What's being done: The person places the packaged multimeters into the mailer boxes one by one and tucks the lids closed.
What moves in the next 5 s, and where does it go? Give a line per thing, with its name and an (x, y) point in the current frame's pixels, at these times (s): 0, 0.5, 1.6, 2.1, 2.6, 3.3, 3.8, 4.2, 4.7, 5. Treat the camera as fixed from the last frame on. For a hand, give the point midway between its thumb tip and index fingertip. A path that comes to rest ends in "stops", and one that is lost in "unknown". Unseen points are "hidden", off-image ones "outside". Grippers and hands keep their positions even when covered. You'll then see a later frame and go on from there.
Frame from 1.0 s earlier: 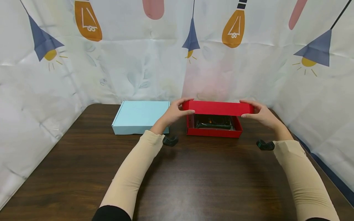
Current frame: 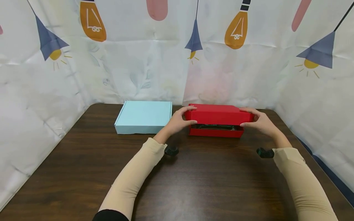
left hand: (191, 115) (192, 120) (193, 126) stops
right hand: (237, 116) (236, 119) (233, 126) (230, 126) (227, 124) (227, 125) (226, 125) (226, 125) (223, 126) (222, 127)

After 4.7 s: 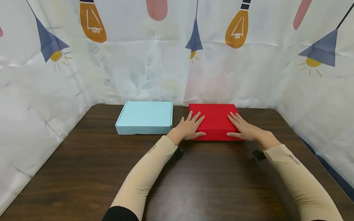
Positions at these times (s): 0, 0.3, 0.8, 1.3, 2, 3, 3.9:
right hand: (224, 126) (223, 127) (223, 126) (233, 132) (244, 134) (242, 137) (243, 141)

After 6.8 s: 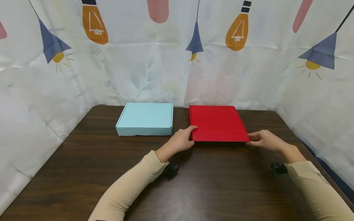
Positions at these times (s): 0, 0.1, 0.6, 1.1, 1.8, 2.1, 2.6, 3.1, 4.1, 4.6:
left hand: (190, 135) (190, 135) (191, 136) (190, 133) (195, 133) (197, 132) (202, 129) stops
right hand: (243, 142) (242, 142) (242, 142) (241, 137) (230, 130) (226, 129) (222, 129) stops

